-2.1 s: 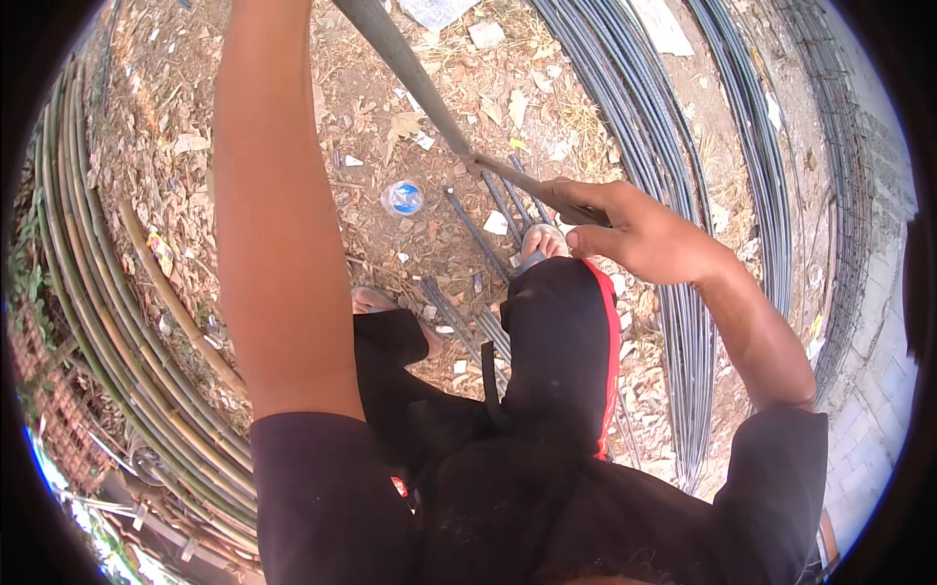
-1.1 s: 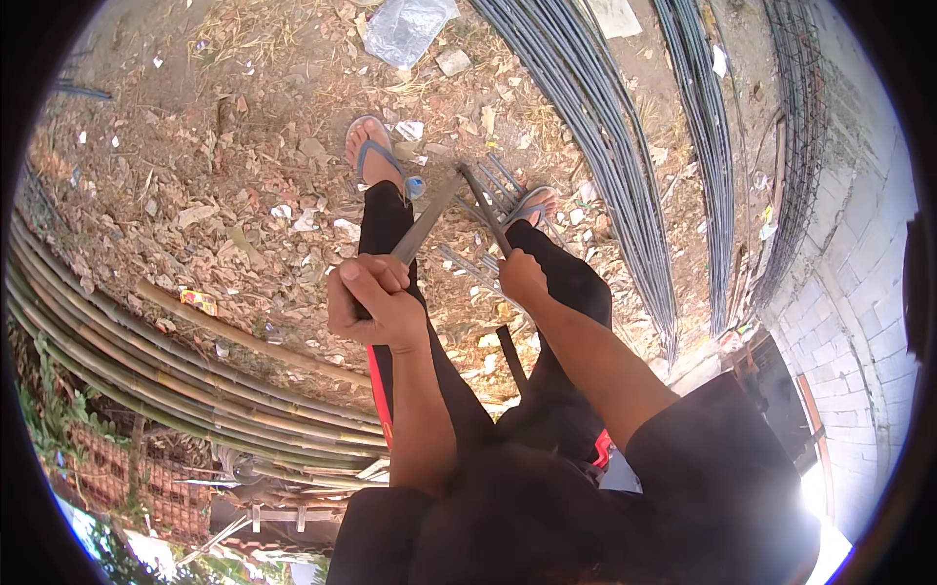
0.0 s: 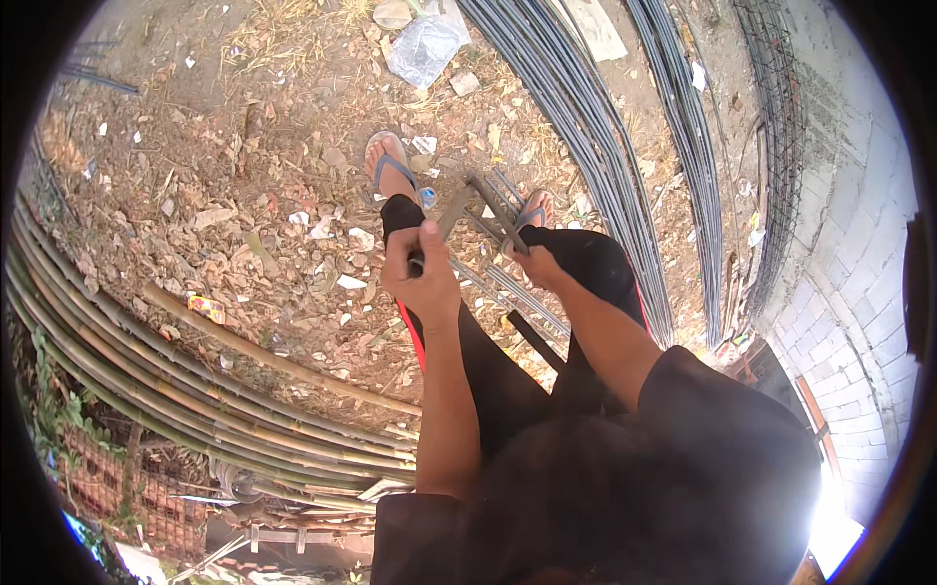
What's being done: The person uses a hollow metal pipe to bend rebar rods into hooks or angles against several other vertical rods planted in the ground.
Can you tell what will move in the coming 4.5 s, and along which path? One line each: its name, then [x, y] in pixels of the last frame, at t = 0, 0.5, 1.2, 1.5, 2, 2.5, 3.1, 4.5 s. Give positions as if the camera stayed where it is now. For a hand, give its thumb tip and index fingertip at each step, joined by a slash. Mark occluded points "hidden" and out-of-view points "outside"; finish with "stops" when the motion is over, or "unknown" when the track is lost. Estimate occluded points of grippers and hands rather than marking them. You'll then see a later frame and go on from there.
long grey metal bending bar: [445, 222] [468, 234] [464, 301] [504, 325] [504, 283] [521, 282] [489, 299] [475, 213]
short hollow metal pipe: [501, 216] [639, 203] [630, 232] [622, 245] [650, 222] [666, 257] [635, 161] [575, 218]
left hand: [420, 225]/[430, 245] [457, 239]/[449, 238] [455, 325]/[452, 324] [493, 356]/[488, 345] [495, 293]/[490, 288] [522, 293]/[515, 289] [472, 306]/[477, 306] [468, 186]/[463, 196]
right hand: [514, 257]/[527, 267] [636, 253]/[641, 257] [632, 284]/[640, 279] [625, 287]/[634, 285] [647, 271]/[653, 266] [659, 275]/[661, 275] [629, 158]/[637, 155] [506, 198]/[509, 194]

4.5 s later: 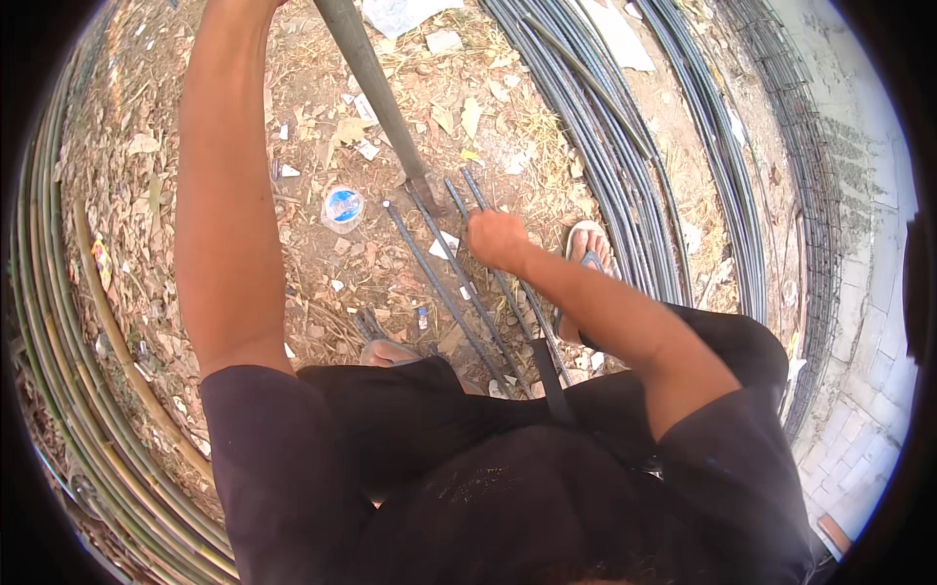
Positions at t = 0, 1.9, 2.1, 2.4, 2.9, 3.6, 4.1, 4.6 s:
long grey metal bending bar: [369, 76] hidden hidden hidden [355, 88] [302, 88] [333, 88] [328, 86]
ribbed steel rebar rod: [501, 278] [516, 295] [510, 289] [508, 281] [508, 278] [502, 280] stops
right hand: [479, 240]/[486, 239] [479, 226]/[489, 224] [478, 226]/[486, 225] [479, 224]/[489, 224] [476, 224]/[485, 222] stops

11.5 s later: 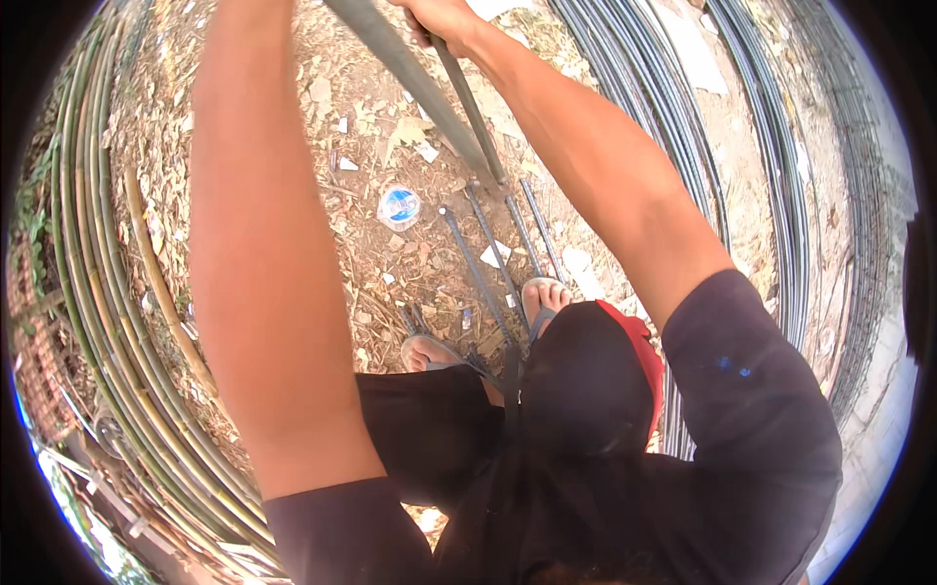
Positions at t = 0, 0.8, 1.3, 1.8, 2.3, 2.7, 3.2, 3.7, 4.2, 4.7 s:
long grey metal bending bar: [403, 66] [406, 49] [471, 63] [326, 15] outside outside outside outside outside outside
short hollow metal pipe: [464, 91] [471, 91] [561, 158] [480, 156] [496, 218] [523, 237] [519, 222] [532, 265] [544, 289] [545, 294]
right hand: [404, 1]/[417, 24] outside [631, 63]/[578, 126] [460, 138]/[464, 160] [473, 201]/[475, 210] [506, 278]/[500, 278] [524, 278]/[534, 298] [540, 326]/[557, 338] [544, 366]/[558, 384] [552, 376]/[568, 385]

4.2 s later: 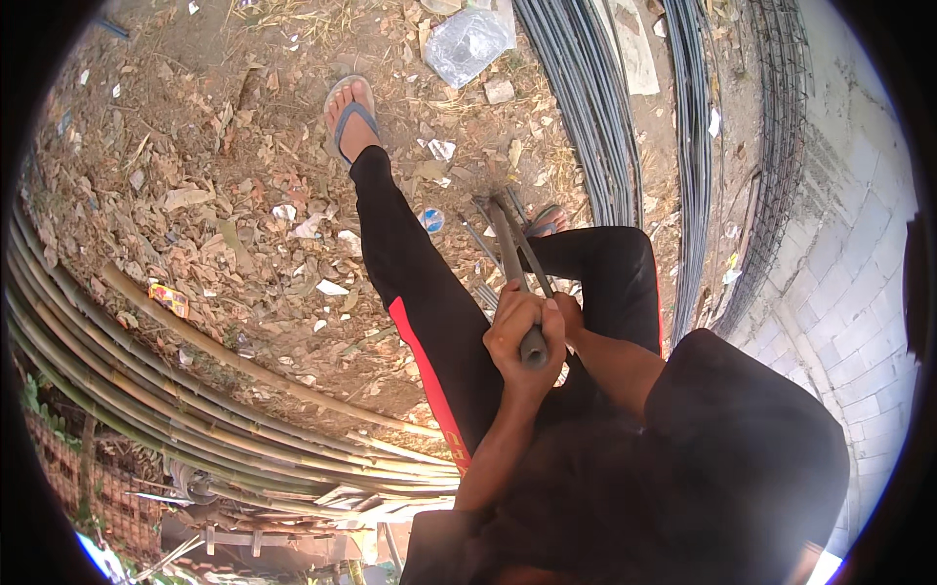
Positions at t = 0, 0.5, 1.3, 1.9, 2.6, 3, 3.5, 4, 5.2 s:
long grey metal bending bar: [512, 268] [548, 281] [558, 341] [542, 360] [579, 343] [600, 396] [565, 329] [508, 320] [536, 316]
short hollow metal pipe: [531, 259] [528, 254] [686, 299] [680, 304] [665, 274] [631, 286] [596, 163] [555, 159] [555, 159]
left hand: [543, 305]/[542, 321] [559, 308]/[557, 327] [568, 351]/[562, 347] [547, 372]/[543, 367] [586, 373]/[585, 366] [586, 421]/[587, 413] [539, 368]/[545, 369] [494, 415]/[502, 409] [531, 407]/[537, 406]
right hand: [542, 304]/[549, 309] [544, 303]/[550, 303] [672, 322]/[669, 331] [665, 359]/[662, 369] [662, 319]/[661, 329] [636, 328]/[636, 341] [606, 198]/[612, 196] [532, 220]/[537, 211] [531, 225]/[529, 222]

